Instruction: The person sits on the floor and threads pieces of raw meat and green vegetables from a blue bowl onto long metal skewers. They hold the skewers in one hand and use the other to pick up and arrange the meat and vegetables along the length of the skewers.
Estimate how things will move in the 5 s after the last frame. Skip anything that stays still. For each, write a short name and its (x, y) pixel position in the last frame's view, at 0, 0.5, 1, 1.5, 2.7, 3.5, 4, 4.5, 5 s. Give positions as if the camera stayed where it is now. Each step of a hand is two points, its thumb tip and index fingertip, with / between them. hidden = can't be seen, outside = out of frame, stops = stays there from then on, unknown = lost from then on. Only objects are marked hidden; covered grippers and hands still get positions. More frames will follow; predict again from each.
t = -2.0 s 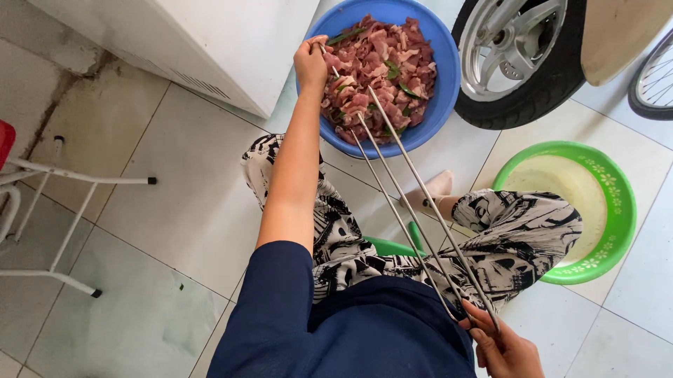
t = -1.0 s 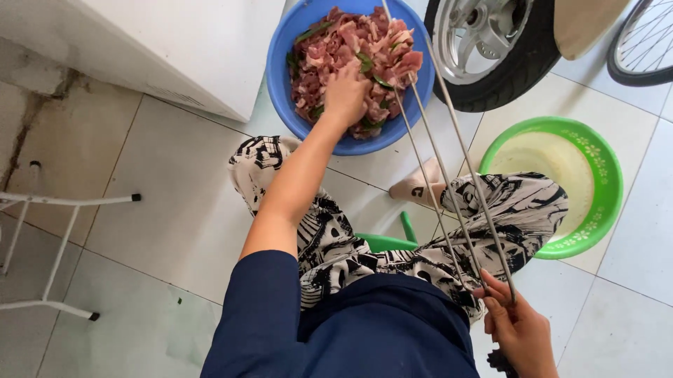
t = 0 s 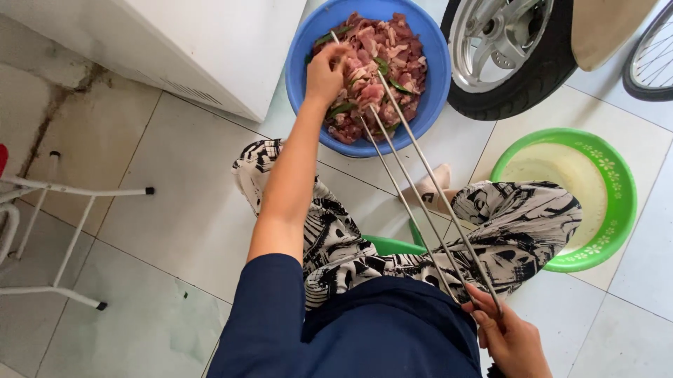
three-pronged metal skewer: (419, 196) (411, 209) (412, 210) (445, 184) (412, 213) (409, 208) (400, 210) (414, 186) (426, 189)
bunch of raw meat pieces: (364, 86) (347, 95) (348, 97) (400, 68) (347, 103) (343, 98) (331, 105) (354, 74) (367, 69)
left hand: (340, 50)/(340, 45) (314, 44)/(322, 43) (311, 40)/(317, 34) (366, 76)/(363, 62) (313, 43)/(317, 40) (293, 34)/(312, 36) (300, 52)/(304, 49) (330, 49)/(342, 54) (353, 84)/(355, 75)
right hand: (477, 314)/(472, 287) (477, 326)/(473, 302) (479, 327)/(475, 305) (495, 316)/(493, 288) (479, 332)/(476, 309) (477, 327)/(473, 301) (474, 327)/(467, 299) (475, 303)/(470, 274) (480, 307)/(476, 279)

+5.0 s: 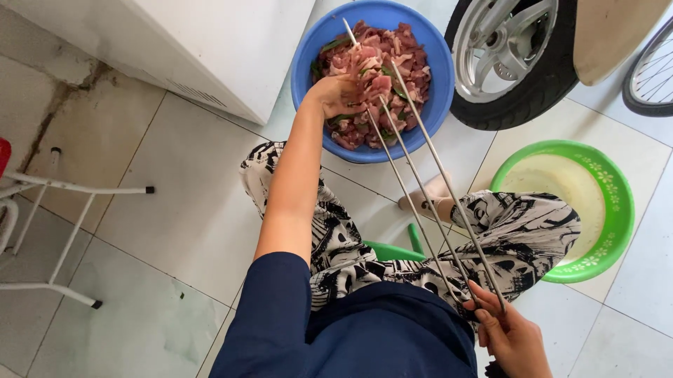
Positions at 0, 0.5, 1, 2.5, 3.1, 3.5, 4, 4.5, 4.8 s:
three-pronged metal skewer: (427, 194) (417, 206) (415, 210) (421, 99) (417, 93) (403, 106) (401, 109) (407, 117) (418, 146)
bunch of raw meat pieces: (372, 73) (360, 95) (358, 101) (426, 121) (431, 145) (422, 160) (415, 154) (423, 162) (443, 206)
left hand: (357, 88)/(359, 80) (331, 59)/(334, 54) (323, 45)/(326, 43) (408, 98)/(419, 91) (415, 119)/(429, 114) (407, 131)/(425, 135) (386, 116)/(419, 128) (400, 107)/(414, 116) (323, 86)/(323, 75)
right hand: (479, 313)/(475, 285) (482, 334)/(476, 308) (487, 339)/(481, 315) (453, 211)/(455, 202) (441, 178)/(447, 179) (428, 191)/(435, 190) (427, 200)/(433, 196) (438, 216)/(441, 208) (460, 255)/(462, 246)

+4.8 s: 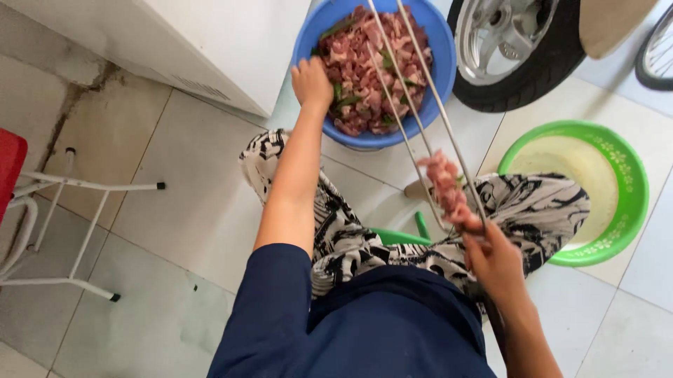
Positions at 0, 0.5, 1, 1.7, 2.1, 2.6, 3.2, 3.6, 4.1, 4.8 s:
three-pronged metal skewer: (421, 128) (415, 164) (415, 185) (422, 176) (411, 181) (407, 167) (410, 173) (411, 171) (406, 171) (438, 158)
bunch of raw meat pieces: (447, 189) (467, 246) (474, 269) (474, 262) (471, 268) (461, 250) (466, 257) (466, 260) (463, 263) (478, 253)
green vegetable piece: hidden (330, 49) (326, 43) (350, 52) (331, 60) (327, 40) (344, 51) (345, 53) (344, 52) (402, 50)
left hand: (324, 72)/(323, 61) (321, 50)/(320, 42) (318, 46)/(317, 35) (334, 73)/(328, 69) (316, 43)/(318, 39) (314, 35)/(321, 30) (326, 29)/(321, 6) (324, 39)/(325, 25) (320, 36)/(320, 23) (372, 44)/(370, 36)
right hand: (466, 237)/(467, 229) (495, 303)/(495, 288) (505, 321)/(505, 309) (503, 319)/(502, 306) (503, 322)/(502, 310) (492, 307)/(492, 294) (494, 309)/(499, 299) (492, 313)/(496, 298) (487, 316)/(491, 302) (497, 309)/(501, 301)

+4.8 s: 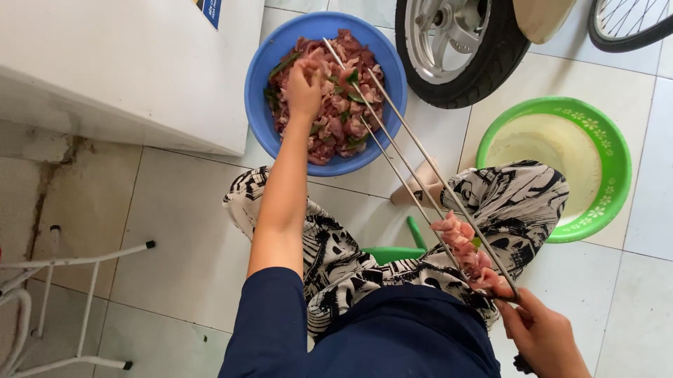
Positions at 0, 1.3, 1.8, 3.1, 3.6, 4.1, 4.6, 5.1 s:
three-pronged metal skewer: (410, 168) (381, 191) (391, 164) (401, 172) (388, 186) (379, 192) (382, 195) (382, 154)
bunch of raw meat pieces: (468, 253) (454, 272) (456, 249) (463, 256) (456, 267) (453, 272) (453, 276) (446, 240)
green vegetable piece: (352, 77) (313, 110) (322, 70) (345, 86) (326, 107) (314, 117) (313, 113) (332, 81)
left hand: (325, 76)/(322, 69) (277, 71)/(283, 70) (303, 85)/(299, 72) (311, 81)/(305, 75) (282, 82)/(284, 79) (272, 77)/(279, 75) (269, 71)/(276, 71) (314, 72)/(323, 67)
right hand: (498, 306)/(501, 297) (489, 321)/(489, 307) (491, 302)/(491, 290) (494, 309)/(494, 294) (492, 317)/(493, 306) (488, 320)/(489, 309) (490, 324)/(490, 315) (478, 296)/(480, 281)

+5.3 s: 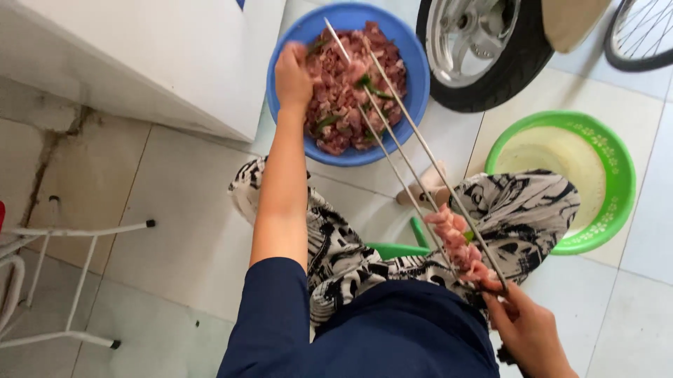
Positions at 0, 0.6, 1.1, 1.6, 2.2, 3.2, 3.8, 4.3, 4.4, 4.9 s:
three-pronged metal skewer: (405, 155) (397, 189) (390, 191) (391, 173) (390, 185) (404, 151) (402, 178) (403, 178) (402, 179) (400, 185)
bunch of raw meat pieces: (461, 246) (455, 269) (456, 273) (451, 253) (455, 268) (461, 244) (459, 261) (462, 264) (461, 266) (463, 273)
green vegetable piece: (364, 81) (346, 116) (337, 119) (340, 98) (339, 112) (365, 77) (355, 100) (357, 101) (357, 105) (351, 109)
left hand: (307, 57)/(307, 45) (310, 89)/(307, 77) (290, 59)/(295, 60) (310, 63)/(305, 51) (305, 65)/(304, 57) (336, 69)/(337, 56) (317, 85)/(313, 79) (318, 94)/(317, 75) (318, 90)/(316, 73) (298, 51)/(299, 51)
right hand: (487, 297)/(488, 283) (486, 320)/(490, 312) (489, 323)/(491, 310) (483, 305)/(485, 293) (489, 322)/(490, 308) (489, 300)/(488, 285) (489, 314)/(490, 302) (493, 318)/(493, 305) (492, 319)/(493, 306) (495, 327)/(497, 316)

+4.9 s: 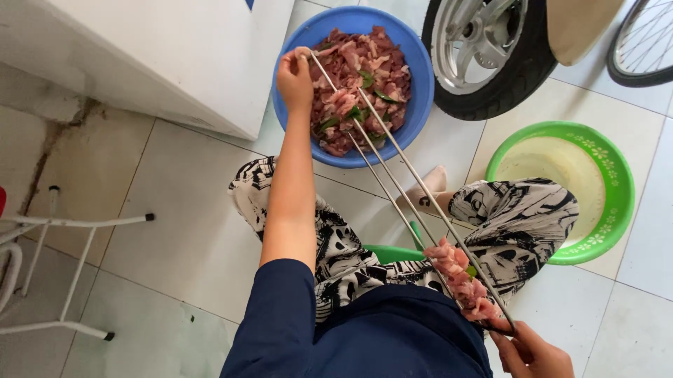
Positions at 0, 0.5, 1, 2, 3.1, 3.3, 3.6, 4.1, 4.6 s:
three-pronged metal skewer: (401, 190) (394, 194) (406, 177) (401, 183) (409, 192) (402, 195) (399, 196) (418, 181) (407, 197)
bunch of raw meat pieces: (462, 280) (457, 280) (465, 266) (463, 275) (470, 281) (462, 281) (460, 282) (472, 275) (467, 285)
green vegetable piece: (353, 113) (344, 121) (360, 102) (355, 106) (365, 115) (353, 119) (348, 122) (377, 99) (360, 120)
green vegetable piece: hidden hidden hidden hidden (321, 64) (309, 64) (310, 63) (355, 68) (335, 92)
left hand: (302, 54)/(302, 54) (302, 62)/(306, 61) (330, 76)/(315, 60) (325, 66)/(328, 57) (317, 64)/(318, 57) (305, 66)/(304, 59) (302, 63)/(302, 59) (327, 98)/(318, 85) (306, 77)/(302, 64)
right hand: (493, 335)/(495, 325) (489, 333)/(490, 322) (497, 323)/(495, 307) (493, 331)/(492, 318) (498, 334)/(499, 321) (494, 334)/(495, 322) (491, 333)/(492, 321) (500, 332)/(499, 316) (499, 341)/(500, 327)

